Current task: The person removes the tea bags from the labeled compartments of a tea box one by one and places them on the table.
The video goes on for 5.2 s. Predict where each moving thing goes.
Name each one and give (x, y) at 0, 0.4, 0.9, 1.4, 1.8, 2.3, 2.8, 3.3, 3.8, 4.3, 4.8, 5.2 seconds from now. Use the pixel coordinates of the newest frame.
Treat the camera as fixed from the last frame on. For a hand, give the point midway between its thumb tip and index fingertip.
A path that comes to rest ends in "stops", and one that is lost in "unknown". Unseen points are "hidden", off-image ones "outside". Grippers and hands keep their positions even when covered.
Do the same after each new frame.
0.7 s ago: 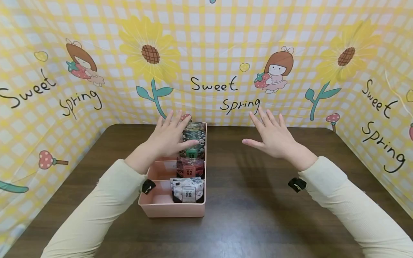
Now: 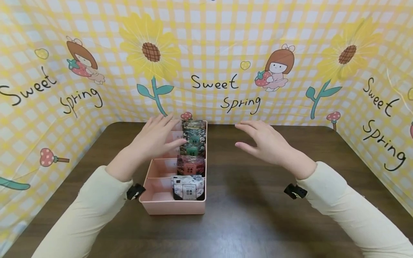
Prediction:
white and black tea bag: (188, 190) (188, 190) (188, 190) (188, 190) (188, 190) (188, 190) (189, 190) (189, 191) (189, 188) (190, 181) (192, 173) (195, 169)
left hand: (176, 130) (166, 139) (156, 149) (154, 153) (152, 155) unknown
right hand: (228, 135) (219, 148) (208, 165) (202, 173) (198, 176) (195, 178) (193, 178) (193, 178) (195, 174) (198, 165) (201, 160) (205, 155)

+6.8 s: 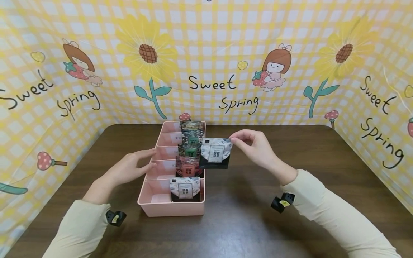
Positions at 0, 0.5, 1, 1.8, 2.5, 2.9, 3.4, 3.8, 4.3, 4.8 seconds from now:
white and black tea bag: (216, 153) (223, 145) (224, 143) (223, 141) (224, 141) (223, 141) (222, 142) (220, 143) stops
right hand: (223, 140) (229, 134) (228, 131) (226, 131) (226, 130) (225, 131) (224, 133) (222, 134) (223, 134) (220, 132)

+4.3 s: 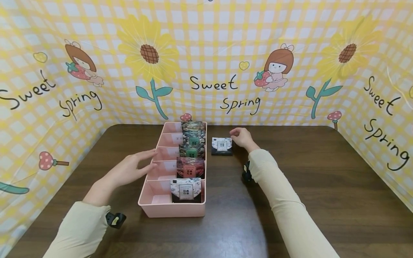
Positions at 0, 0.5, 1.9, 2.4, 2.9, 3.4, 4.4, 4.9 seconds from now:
white and black tea bag: (186, 191) (186, 191) (186, 191) (186, 191) (186, 191) (186, 190) (189, 187) (189, 178)
right hand: (224, 135) (222, 132) (205, 143) (198, 162) (193, 174) (190, 177) (192, 172) (195, 164)

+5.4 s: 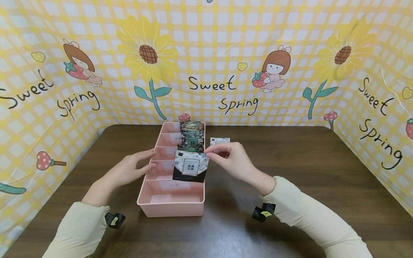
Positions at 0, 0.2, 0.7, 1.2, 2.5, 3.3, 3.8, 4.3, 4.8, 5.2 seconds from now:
white and black tea bag: (190, 166) (193, 166) (197, 167) (202, 164) (226, 153) (237, 148) (242, 147) (247, 146) stops
right hand: (199, 154) (201, 153) (205, 152) (210, 150) (233, 142) (243, 137) (247, 136) (251, 135) stops

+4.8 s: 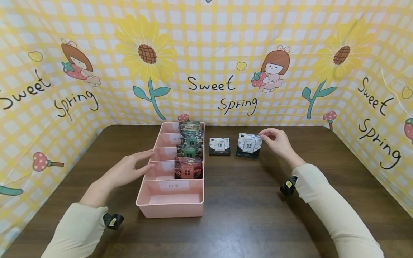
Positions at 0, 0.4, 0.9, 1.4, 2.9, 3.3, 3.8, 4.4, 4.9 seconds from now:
right hand: (252, 135) (250, 134) (247, 132) (246, 132) (243, 136) (243, 136) (244, 134) (241, 131) (236, 131)

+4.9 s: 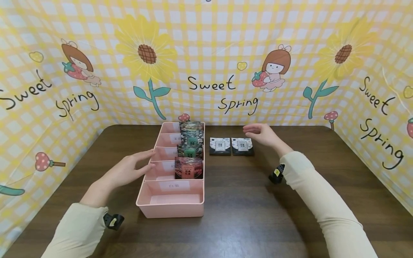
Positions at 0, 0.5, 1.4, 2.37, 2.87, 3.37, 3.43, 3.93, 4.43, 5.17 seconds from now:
right hand: (237, 131) (229, 135) (215, 149) (197, 160) (195, 159) (193, 162) (193, 162) (191, 163) (191, 164) (193, 156)

